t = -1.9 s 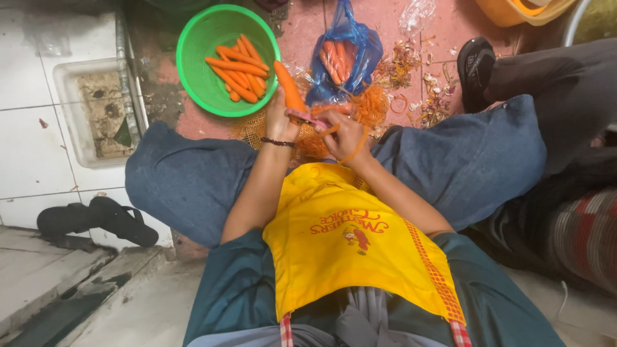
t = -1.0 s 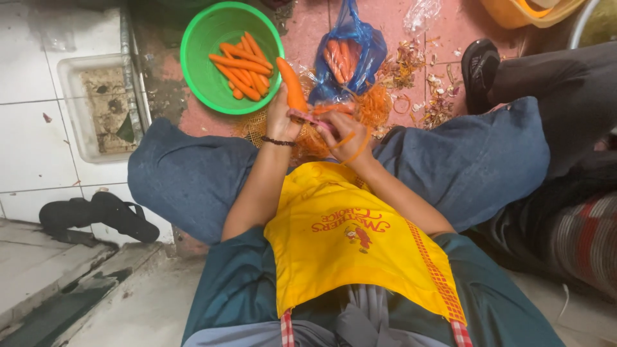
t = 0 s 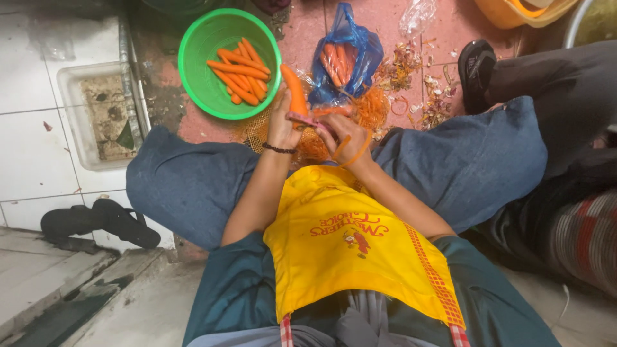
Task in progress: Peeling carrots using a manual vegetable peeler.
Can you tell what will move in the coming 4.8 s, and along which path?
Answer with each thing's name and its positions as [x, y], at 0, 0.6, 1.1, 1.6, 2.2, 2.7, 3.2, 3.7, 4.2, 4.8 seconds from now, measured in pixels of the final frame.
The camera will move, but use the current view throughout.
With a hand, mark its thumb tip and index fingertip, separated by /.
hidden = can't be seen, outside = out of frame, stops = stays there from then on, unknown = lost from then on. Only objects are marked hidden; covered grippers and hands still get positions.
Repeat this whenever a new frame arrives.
pink vegetable peeler: [308, 122] [305, 121] [304, 124] [363, 66] [339, 78] [313, 115] [355, 90] [356, 111] [353, 101] [351, 98]
thick curved carrot: [295, 93] [295, 95] [297, 91] [322, 108] [323, 115] [305, 101] [313, 115] [246, 82] [214, 60] [214, 60]
left hand: [286, 91]/[296, 86] [283, 91]/[297, 87] [287, 87]/[299, 86] [313, 102]/[331, 99] [312, 104]/[326, 99] [292, 93]/[312, 99] [313, 116]/[320, 111] [285, 109]/[265, 89] [339, 120]/[343, 106] [333, 131]/[335, 125]
right hand: [318, 127]/[320, 118] [318, 129]/[319, 121] [315, 130]/[318, 120] [365, 81]/[370, 75] [351, 91]/[350, 85] [325, 121]/[327, 112] [364, 101]/[370, 96] [370, 122]/[371, 122] [358, 110]/[365, 110] [353, 108]/[362, 106]

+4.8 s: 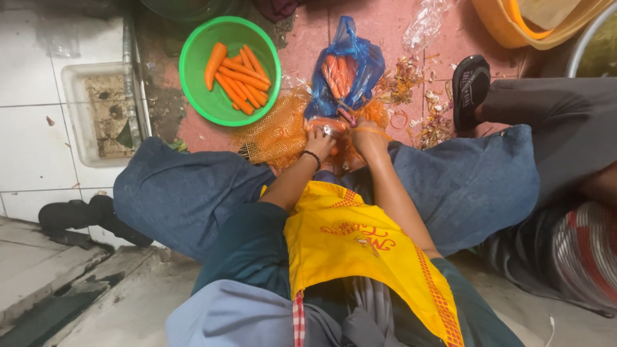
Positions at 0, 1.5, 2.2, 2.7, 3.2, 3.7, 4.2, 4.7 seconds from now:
pink vegetable peeler: [347, 117] [323, 115] [298, 134] [296, 144] [322, 117] [331, 109] [303, 131] [295, 145]
short tapered carrot: hidden [293, 126] [298, 126] [289, 119] [301, 127] [316, 134] [301, 124] [290, 119]
clear plastic bag of carrots: [328, 129] [321, 150] stops
left hand: [330, 144]/[333, 139] [282, 116]/[296, 111] [285, 116]/[294, 121] [278, 114]/[290, 108] [294, 116]/[313, 119] [306, 124]/[318, 115] [287, 117]/[295, 105] [277, 113]/[291, 111]
right hand: [348, 127]/[359, 125] [327, 135]/[334, 122] [309, 144]/[310, 137] [306, 152]/[306, 144] [337, 130]/[338, 129] [336, 124]/[337, 120] [315, 140]/[318, 135] [305, 152]/[308, 147]

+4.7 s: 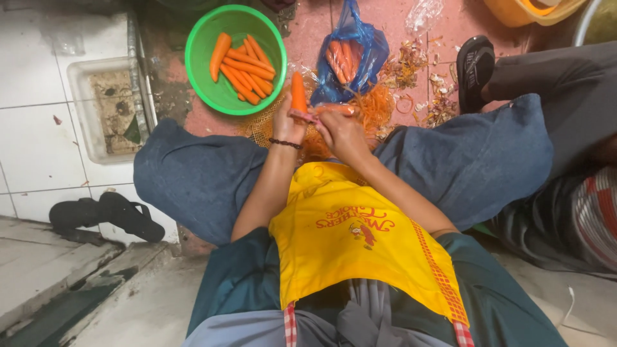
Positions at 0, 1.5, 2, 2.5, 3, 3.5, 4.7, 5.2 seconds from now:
pink vegetable peeler: [308, 118] [347, 76] [310, 107] [304, 119] [317, 107] [346, 82] [305, 126] [340, 86]
short tapered carrot: [299, 97] [325, 109] [306, 100] [297, 98] [302, 98] [316, 106] [295, 99] [314, 107]
left hand: [285, 91]/[299, 89] [315, 101]/[327, 95] [294, 95]/[306, 93] [285, 92]/[305, 93] [292, 92]/[306, 87] [305, 99]/[319, 96] [281, 91]/[296, 86] [300, 95]/[319, 95]
right hand: [319, 124]/[320, 119] [350, 93]/[353, 88] [324, 117]/[327, 112] [316, 128]/[321, 122] [328, 116]/[332, 113] [348, 97]/[353, 93] [318, 131]/[325, 127] [347, 102]/[350, 99]

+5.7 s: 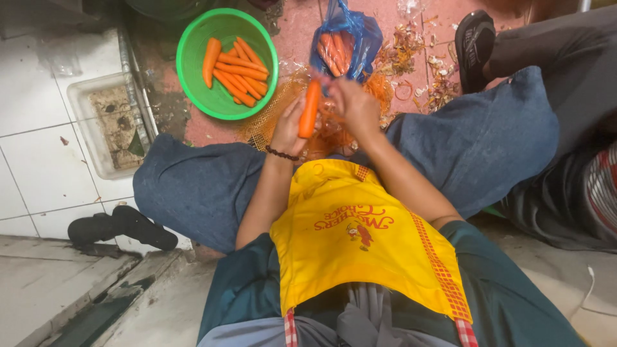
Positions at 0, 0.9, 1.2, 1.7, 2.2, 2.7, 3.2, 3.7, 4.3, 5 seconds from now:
pink vegetable peeler: [325, 82] [302, 115] [330, 71] [322, 86] [369, 67] [370, 66] [341, 83] [343, 82] [328, 83] [321, 94]
short tapered carrot: [309, 109] [290, 98] [308, 109] [305, 116] [239, 91] [213, 84] stops
slender carrot: hidden hidden hidden hidden hidden hidden hidden [311, 106] [316, 121] [312, 104]
clear plastic bag of carrots: [331, 118] [331, 118] [331, 118] [331, 118] [331, 118] [348, 100] [339, 92] [330, 102] [323, 114] [316, 106]
left hand: [298, 100]/[305, 92] [281, 93]/[292, 82] [299, 100]/[310, 90] [299, 101]/[307, 87] [259, 89]/[246, 86] [349, 113]/[349, 111] [322, 94]/[321, 94] [303, 81]/[296, 82] [311, 109]/[311, 95] [307, 98]/[297, 92]
right hand: [331, 95]/[335, 91] [316, 120]/[319, 115] [337, 86]/[340, 85] [331, 96]/[335, 94] [375, 84]/[381, 79] [374, 83]/[377, 75] [338, 100]/[344, 85] [335, 94]/[339, 90] [327, 97]/[330, 95] [321, 117]/[325, 99]

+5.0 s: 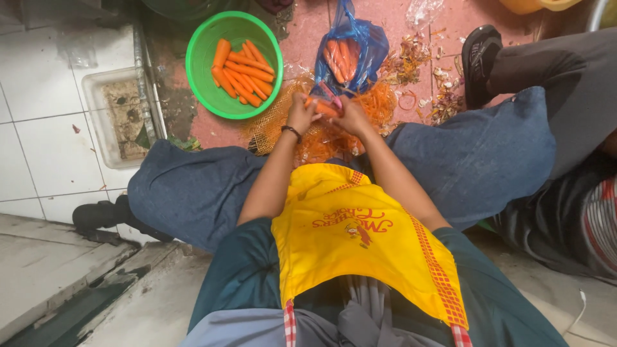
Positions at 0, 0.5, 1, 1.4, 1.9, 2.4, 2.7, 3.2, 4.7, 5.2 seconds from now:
pink vegetable peeler: [333, 98] [340, 107] [316, 105] [302, 120] [319, 99] [305, 123] [324, 93] [303, 118] [309, 107] [349, 76]
slender carrot: [323, 108] [321, 120] [293, 96] [293, 104] [313, 112] [297, 99] [314, 107] [290, 92] [298, 99] [327, 114]
clear plastic bag of carrots: [324, 110] [325, 118] [296, 122] stops
left hand: [318, 102]/[309, 95] [320, 118]/[311, 105] [287, 91]/[302, 92] [285, 97]/[295, 98] [306, 102]/[313, 102] [290, 95]/[305, 90] [310, 101]/[319, 94] [281, 93]/[289, 83] [289, 97]/[298, 87] [314, 104]/[325, 92]
right hand: [330, 121]/[336, 104] [330, 124]/[341, 113] [323, 118]/[321, 110] [311, 128]/[313, 120] [325, 106]/[329, 101] [316, 127]/[317, 121] [334, 100]/[337, 98] [314, 127]/[317, 119] [327, 117]/[326, 108] [350, 81]/[353, 79]

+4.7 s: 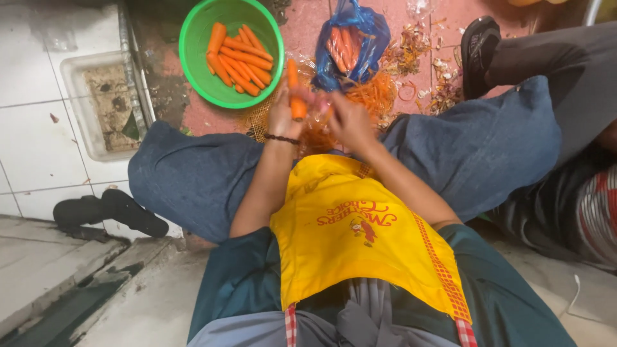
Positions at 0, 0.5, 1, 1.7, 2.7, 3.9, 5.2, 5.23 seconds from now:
pink vegetable peeler: [310, 97] [353, 65] [304, 106] [304, 111] [347, 65] [304, 111] [307, 106] [303, 111]
slender carrot: [295, 90] [326, 105] [291, 84] [288, 87] [321, 99] [288, 86] stops
left hand: [286, 88]/[296, 76] [314, 94]/[325, 82] [279, 82]/[288, 72] [278, 86]/[285, 77] [312, 93]/[318, 80] [280, 86]/[287, 77] [285, 85]/[300, 83] [282, 85]/[296, 83]
right hand: [329, 109]/[328, 99] [353, 71]/[356, 69] [319, 113]/[318, 105] [320, 119]/[316, 111] [348, 74]/[352, 72] [318, 117]/[321, 110] [328, 116]/[326, 105] [324, 119]/[322, 109]

